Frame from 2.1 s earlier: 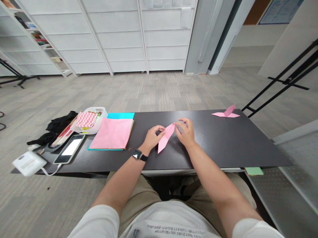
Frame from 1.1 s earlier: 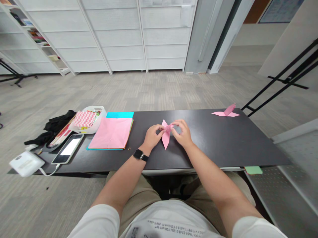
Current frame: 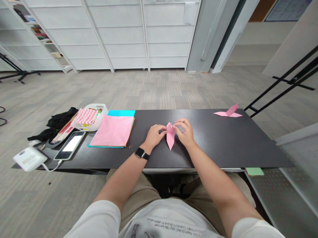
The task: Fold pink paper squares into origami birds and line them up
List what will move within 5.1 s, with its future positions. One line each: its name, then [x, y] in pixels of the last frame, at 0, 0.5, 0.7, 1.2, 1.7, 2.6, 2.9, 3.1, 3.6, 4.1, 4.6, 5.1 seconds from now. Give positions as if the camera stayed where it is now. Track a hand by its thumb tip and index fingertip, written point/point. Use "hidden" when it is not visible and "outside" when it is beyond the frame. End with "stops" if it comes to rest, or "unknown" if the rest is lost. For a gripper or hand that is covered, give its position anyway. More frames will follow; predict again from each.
pink origami bird: [170, 134] [168, 132] [168, 132] [168, 132] [170, 132] [246, 118] [234, 118] [233, 119] [231, 116] [233, 117] stops
right hand: [174, 126]/[173, 126] [171, 131]/[171, 131] [171, 132]/[171, 132] [172, 131]/[172, 132] [172, 134]/[173, 134] [248, 123]/[248, 123] [234, 123]/[235, 123] [234, 122]/[234, 122] [234, 120]/[235, 121] [234, 121]/[235, 122] [235, 122]/[236, 123] [202, 117]/[202, 118]

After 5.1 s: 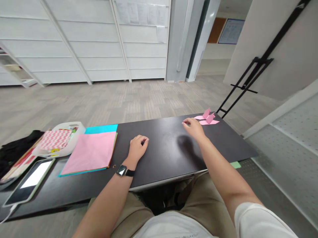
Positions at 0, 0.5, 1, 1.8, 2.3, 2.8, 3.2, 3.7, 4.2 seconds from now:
pink paper square: [91, 151] [91, 151] [91, 151] [90, 149] [94, 137] [150, 138] [155, 143] stops
left hand: [147, 140]/[148, 142] [139, 137]/[141, 134] [104, 160]/[98, 152] [99, 159]/[94, 150] [94, 154]/[93, 142] [162, 152]/[161, 145] [156, 144]/[156, 139] [149, 144]/[147, 134] [150, 154]/[151, 140]
right hand: [183, 124]/[183, 124] [167, 126]/[167, 126] [166, 127]/[165, 126] [165, 127]/[165, 127] [165, 128]/[165, 127] [171, 126]/[172, 122] [163, 134]/[160, 129] [157, 142]/[155, 133] [161, 140]/[159, 130]

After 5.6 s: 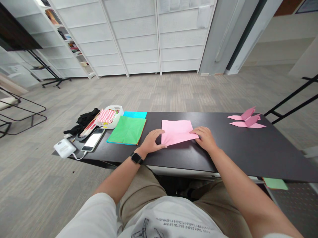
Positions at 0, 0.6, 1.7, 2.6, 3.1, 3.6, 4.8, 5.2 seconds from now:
pink paper square: [178, 132] [180, 125] [179, 128] [180, 129] [178, 131] [179, 133] stops
left hand: [167, 146]/[166, 133] [171, 140]/[169, 126] [165, 130]/[162, 131] [180, 135]/[183, 129] [179, 136]/[181, 130] [177, 136]/[180, 133] [177, 138]/[179, 133] [180, 137]/[182, 133]
right hand: [195, 136]/[189, 133] [197, 127]/[195, 128] [193, 132]/[193, 131] [193, 134]/[196, 119] [193, 134]/[192, 124] [192, 133]/[191, 129] [191, 139]/[187, 134] [189, 132]/[187, 130]

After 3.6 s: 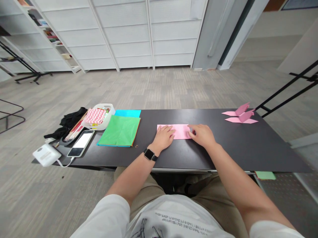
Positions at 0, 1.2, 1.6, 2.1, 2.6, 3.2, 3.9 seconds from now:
left hand: [173, 135]/[176, 132] [174, 137]/[175, 131] [176, 136]/[178, 131] [165, 136]/[170, 129] [165, 127]/[167, 123] [174, 134]/[176, 133] [179, 139]/[177, 138]
right hand: [189, 131]/[187, 127] [187, 137]/[183, 132] [186, 130]/[184, 129] [182, 135]/[179, 131] [181, 135]/[179, 131] [193, 133]/[184, 128] [189, 129]/[186, 129]

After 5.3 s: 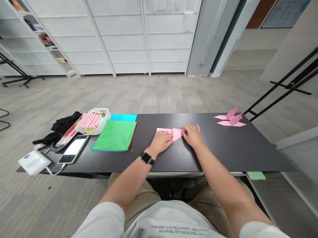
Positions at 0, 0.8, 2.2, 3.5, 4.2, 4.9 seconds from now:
left hand: [173, 142]/[174, 137] [174, 141]/[174, 138] [171, 138]/[171, 137] [162, 135]/[165, 130] [170, 140]/[170, 139] [172, 143]/[174, 138]
right hand: [183, 132]/[182, 129] [176, 137]/[179, 138] [182, 133]/[181, 133] [186, 133]/[183, 125] [181, 134]/[179, 131] [181, 133]/[179, 131]

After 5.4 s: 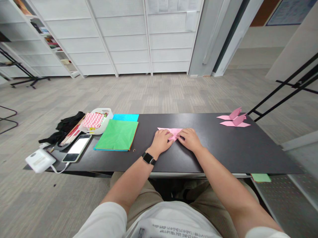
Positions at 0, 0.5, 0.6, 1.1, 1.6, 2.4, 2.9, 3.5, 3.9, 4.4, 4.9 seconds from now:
pink paper square: [173, 133] [173, 133] [173, 133] [173, 133] [174, 133] [175, 133] [175, 133] [180, 121] [167, 125] stops
left hand: [173, 141]/[174, 137] [174, 141]/[174, 136] [174, 141]/[174, 136] [174, 142]/[174, 137] [173, 142]/[174, 136] [171, 141]/[177, 138] [170, 138]/[172, 135] [167, 130]/[165, 124] [159, 123]/[161, 125] stops
right hand: [178, 136]/[177, 137] [174, 138]/[176, 138] [174, 138]/[176, 138] [175, 138]/[177, 137] [186, 130]/[188, 131] [180, 133]/[179, 132] [182, 133]/[181, 131] [186, 123]/[185, 123] [174, 130]/[172, 130] [173, 131]/[170, 128] [173, 133]/[169, 130]

